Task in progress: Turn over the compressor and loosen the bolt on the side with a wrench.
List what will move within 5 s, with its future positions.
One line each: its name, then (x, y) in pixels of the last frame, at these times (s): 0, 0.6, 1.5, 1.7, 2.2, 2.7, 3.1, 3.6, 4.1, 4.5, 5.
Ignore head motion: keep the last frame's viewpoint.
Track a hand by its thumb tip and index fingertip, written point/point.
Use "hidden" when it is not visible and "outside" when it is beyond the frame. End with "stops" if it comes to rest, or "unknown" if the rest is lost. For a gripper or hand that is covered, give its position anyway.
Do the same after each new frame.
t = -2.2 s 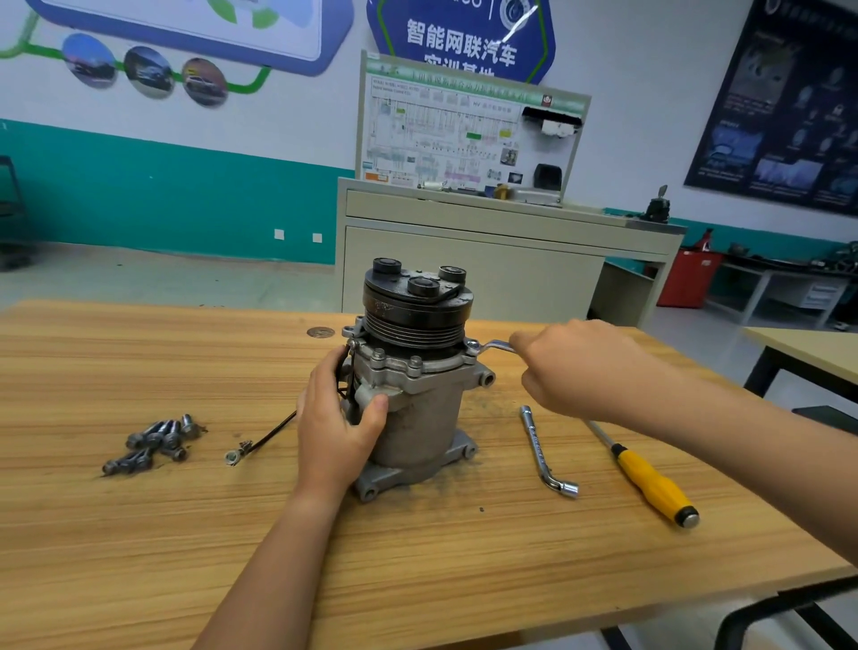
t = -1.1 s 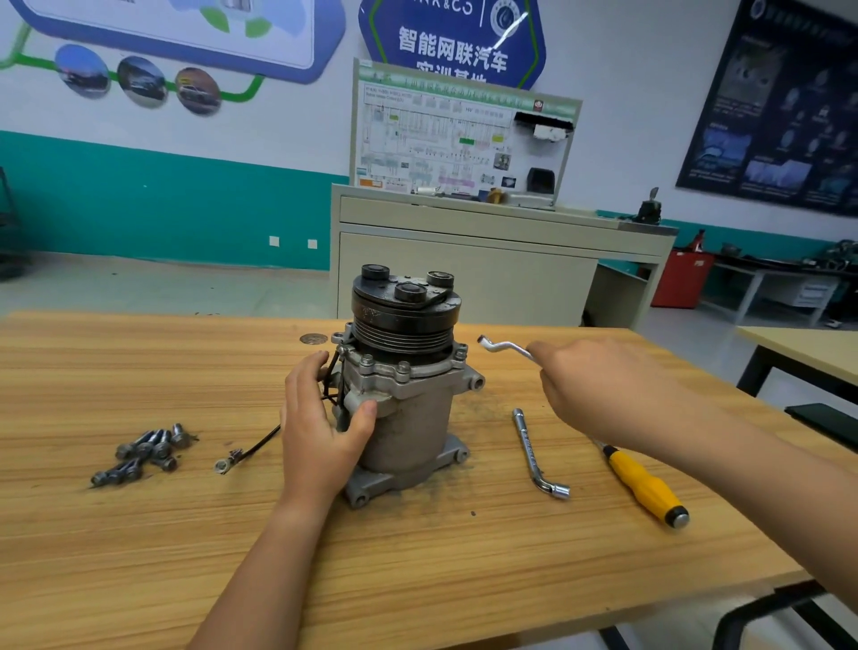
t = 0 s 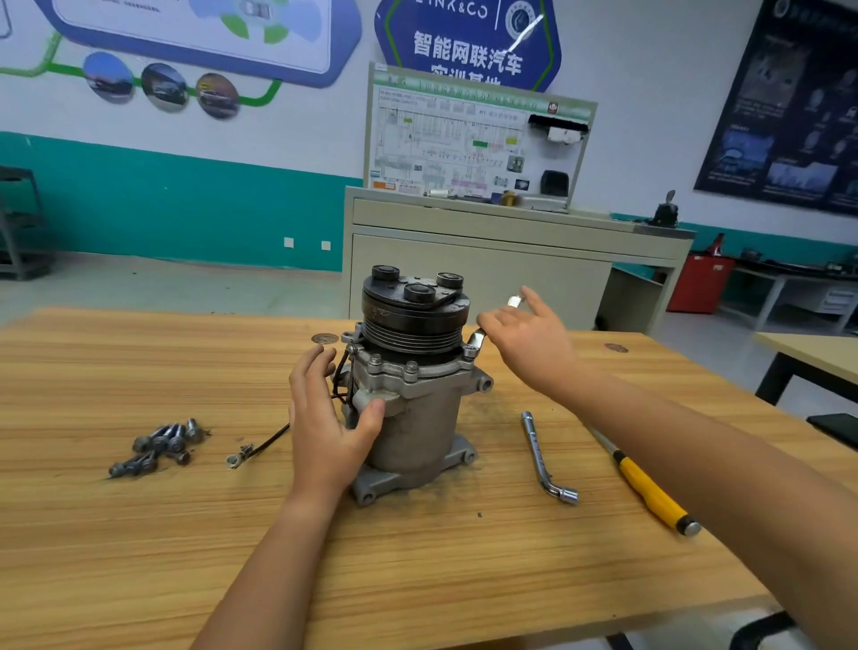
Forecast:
silver offset ring wrench: (485, 330) (500, 352) (496, 349) (500, 341) (492, 284) (509, 353) (498, 347) (476, 322) (528, 361) (493, 353) (502, 337)
right hand: (526, 348)/(500, 330) (532, 363)/(510, 352) (522, 356)/(517, 352) (536, 343)/(518, 337) (497, 291)/(492, 283) (517, 355)/(506, 349) (508, 361)/(519, 358) (495, 325)/(474, 310) (530, 364)/(522, 349) (530, 378)/(511, 364) (537, 338)/(522, 336)

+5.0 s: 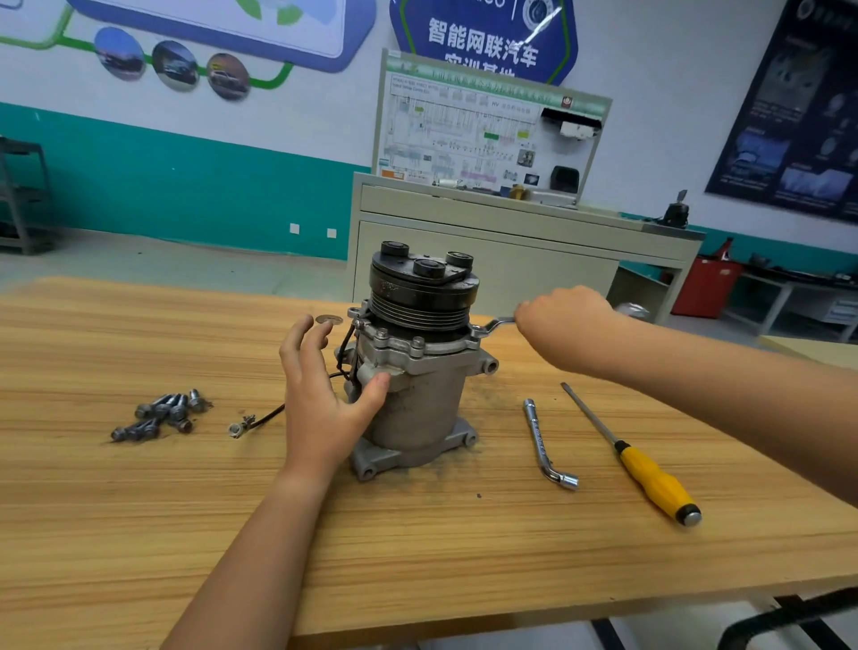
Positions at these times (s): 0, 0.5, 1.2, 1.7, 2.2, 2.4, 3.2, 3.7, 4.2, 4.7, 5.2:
silver offset ring wrench: (509, 320) (528, 254) (502, 328) (488, 303) (527, 330) (507, 333) (487, 305) (518, 331) (504, 328) (488, 295) (521, 338)
right hand: (545, 322)/(530, 320) (528, 283)/(532, 288) (528, 337)/(530, 343) (503, 298)/(483, 283) (561, 357)/(544, 349) (543, 362)/(522, 357) (506, 296)/(484, 284) (542, 343)/(539, 351) (541, 339)/(532, 337) (493, 293)/(482, 289) (525, 345)/(508, 321)

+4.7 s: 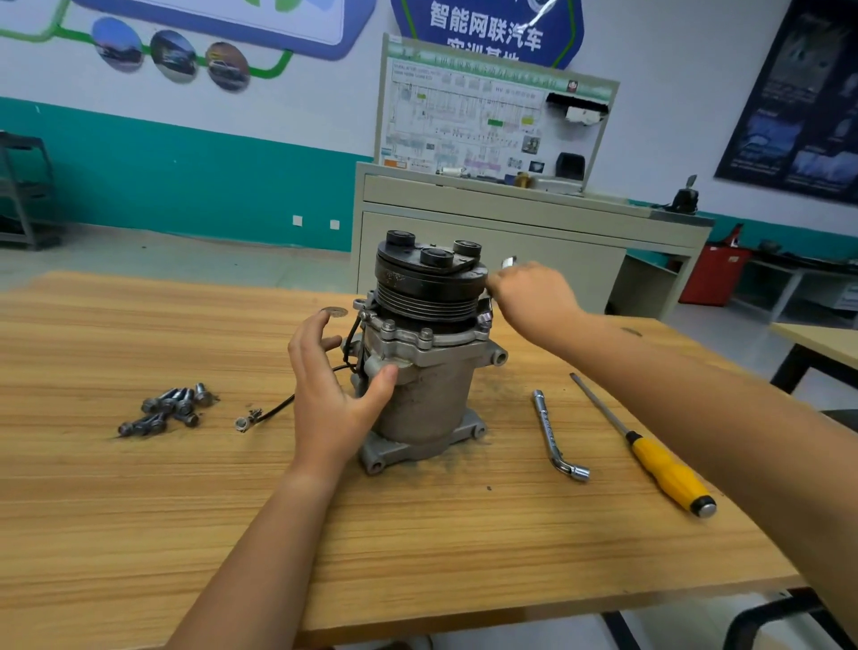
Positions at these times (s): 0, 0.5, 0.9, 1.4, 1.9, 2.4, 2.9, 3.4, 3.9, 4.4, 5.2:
silver offset ring wrench: (496, 284) (531, 328) (517, 321) (522, 311) (525, 262) (523, 325) (516, 313) (507, 313) (507, 312) (519, 310) (494, 309)
left hand: (389, 366)/(329, 306) (391, 364)/(335, 304) (389, 365)/(337, 306) (390, 363)/(336, 307) (389, 365)/(334, 305) (392, 365)/(340, 306) (391, 363)/(348, 308) (392, 361)/(347, 309) (392, 363)/(348, 310) (393, 363)/(352, 310) (391, 364)/(345, 307)
right hand: (501, 281)/(490, 278) (535, 334)/(517, 310) (568, 332)/(545, 311) (560, 311)/(543, 303) (529, 277)/(531, 276) (541, 336)/(534, 332) (532, 330)/(539, 317) (554, 313)/(540, 306) (519, 330)/(532, 308) (521, 331)/(539, 323) (517, 298)/(492, 285)

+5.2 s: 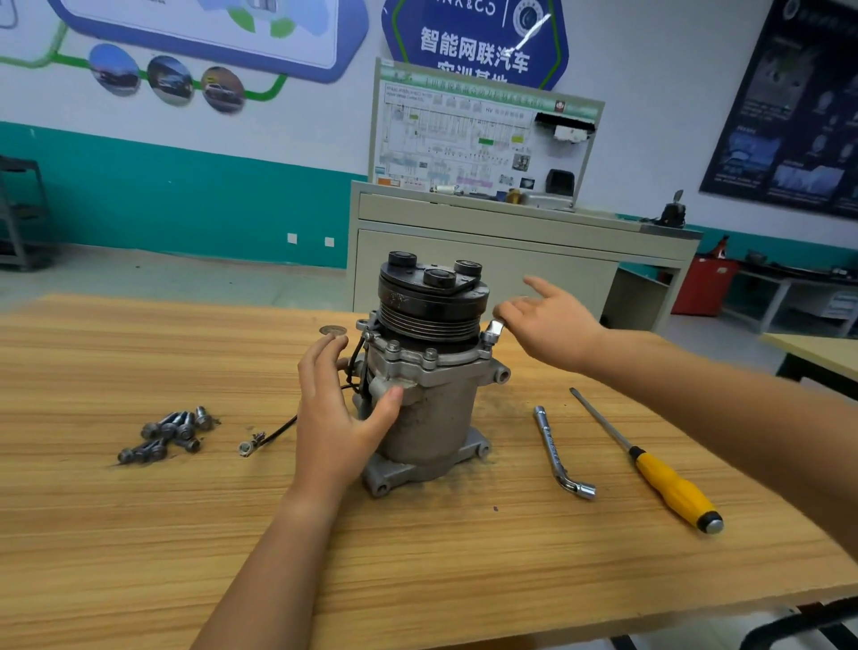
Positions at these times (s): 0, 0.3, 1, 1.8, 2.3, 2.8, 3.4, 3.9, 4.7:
silver offset ring wrench: (496, 328) (527, 272) (523, 340) (511, 326) (537, 270) (527, 338) (513, 325) (539, 265) (523, 334)
right hand: (518, 317)/(493, 304) (525, 292)/(526, 286) (561, 354)/(544, 355) (547, 318)/(534, 316) (557, 289)/(546, 260) (546, 345)/(536, 347) (543, 320)/(524, 313) (530, 294)/(527, 287) (545, 340)/(541, 332)

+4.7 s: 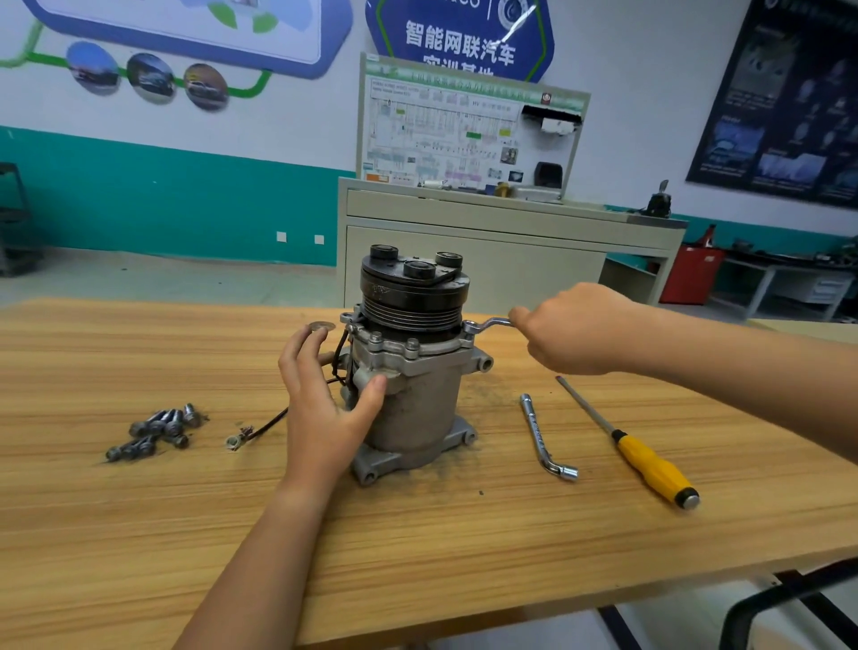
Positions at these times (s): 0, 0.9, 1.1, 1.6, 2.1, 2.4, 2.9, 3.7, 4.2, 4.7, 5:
silver offset ring wrench: (503, 322) (525, 324) (509, 325) (490, 320) (478, 310) (523, 241) (496, 328) (475, 302) (570, 312) (572, 403) (595, 427)
left hand: (382, 375)/(332, 321) (381, 376)/(329, 322) (382, 376)/(330, 323) (381, 377)/(333, 323) (381, 377)/(334, 324) (380, 378)/(330, 324) (381, 376)/(329, 323) (379, 376)/(329, 319) (378, 376)/(333, 323) (372, 378)/(346, 331) (362, 374)/(349, 332)
right hand: (524, 327)/(521, 319) (521, 329)/(524, 338) (529, 333)/(517, 330) (525, 330)/(515, 327) (499, 299)/(480, 290) (530, 263)/(534, 259) (534, 339)/(515, 328) (488, 295)/(464, 286) (560, 321)/(558, 329) (567, 407)/(577, 414) (520, 452)/(552, 460)

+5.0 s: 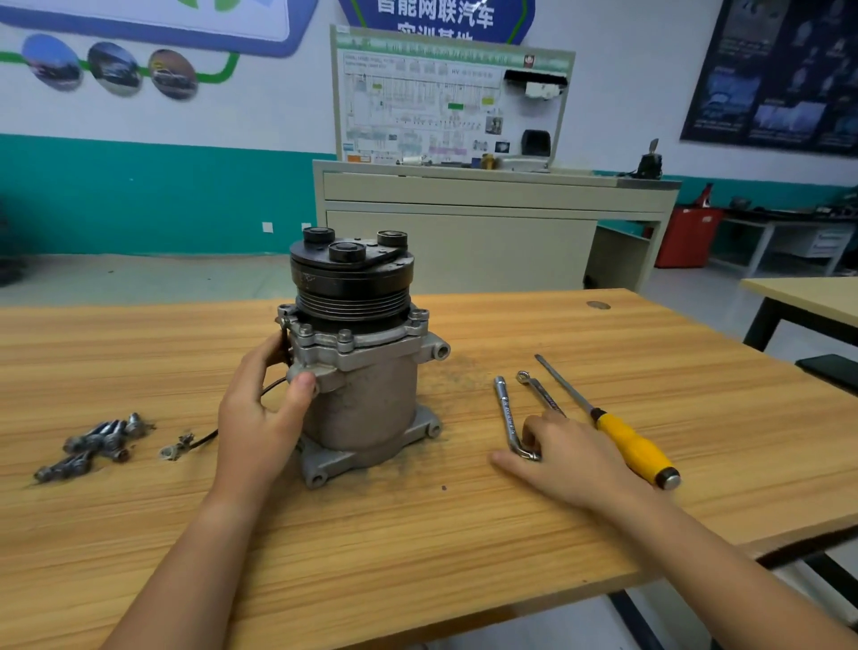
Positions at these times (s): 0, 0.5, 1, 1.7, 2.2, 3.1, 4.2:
L-shaped socket wrench: (511, 425) (542, 339) (478, 269) (465, 228) (445, 215) (408, 228) (405, 239)
left hand: (300, 372)/(291, 325) (287, 364)/(281, 321) (290, 363)/(282, 325) (294, 363)/(288, 326) (293, 367)/(287, 328) (295, 366)/(279, 327) (419, 125)/(421, 141)
right hand: (489, 441)/(525, 446) (582, 329)/(577, 352) (519, 216)/(536, 250) (495, 161)/(517, 192) (462, 137)/(487, 170) (401, 115)/(400, 148) (376, 185)/(391, 183)

